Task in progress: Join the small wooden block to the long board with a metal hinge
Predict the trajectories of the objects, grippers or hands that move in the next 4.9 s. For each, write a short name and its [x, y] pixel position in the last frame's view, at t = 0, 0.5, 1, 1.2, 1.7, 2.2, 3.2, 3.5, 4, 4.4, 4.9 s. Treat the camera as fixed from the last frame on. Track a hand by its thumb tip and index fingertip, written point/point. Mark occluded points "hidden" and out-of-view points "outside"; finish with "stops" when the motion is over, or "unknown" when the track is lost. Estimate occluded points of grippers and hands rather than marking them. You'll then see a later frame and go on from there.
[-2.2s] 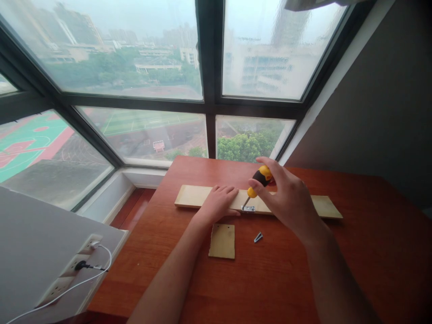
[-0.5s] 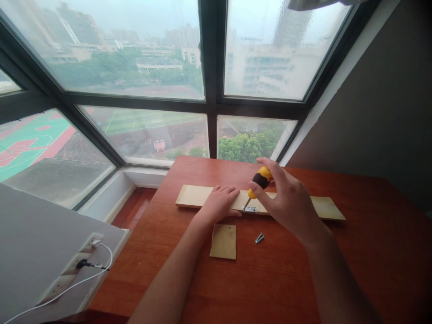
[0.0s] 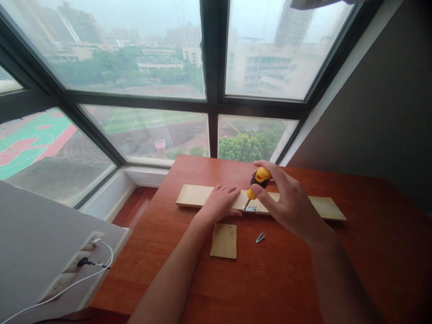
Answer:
yellow and black screwdriver: [257, 185] [259, 188] [261, 184] [261, 185] [260, 185] [259, 186] [258, 186] [257, 188] [260, 187] [265, 183] [276, 180]
right hand: [255, 187]/[254, 168] [260, 191]/[254, 166] [260, 185]/[260, 159] [258, 183]/[261, 163] [257, 183]/[261, 166] [258, 188]/[257, 166] [251, 186]/[258, 168] [258, 189]/[255, 169] [257, 187]/[259, 168] [263, 180]/[267, 163] [272, 175]/[279, 159]

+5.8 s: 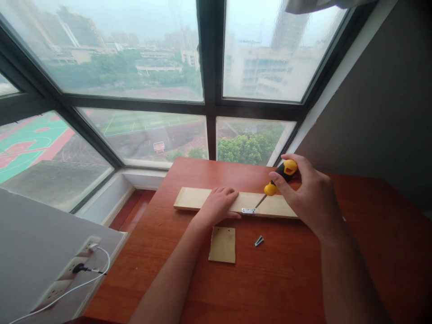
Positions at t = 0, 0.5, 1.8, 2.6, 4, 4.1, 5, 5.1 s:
right hand: [273, 175]/[282, 159] [270, 176]/[279, 160] [272, 178]/[272, 157] [270, 178]/[274, 155] [271, 179]/[271, 159] [273, 179]/[270, 158] [266, 180]/[270, 162] [269, 181]/[269, 162]

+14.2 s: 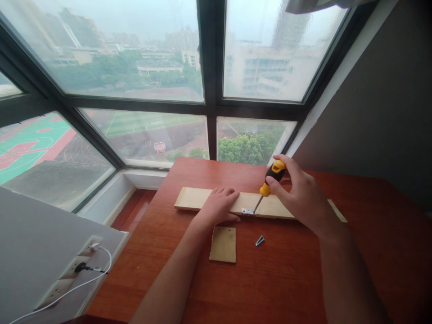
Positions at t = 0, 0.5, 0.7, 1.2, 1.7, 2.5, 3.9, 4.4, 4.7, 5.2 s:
right hand: [269, 179]/[273, 159] [265, 178]/[271, 161] [269, 182]/[268, 161] [263, 179]/[273, 167] [267, 179]/[271, 159] [266, 177]/[274, 162] [269, 181]/[274, 163] [265, 183]/[270, 168] [270, 183]/[270, 162] [264, 178]/[277, 163]

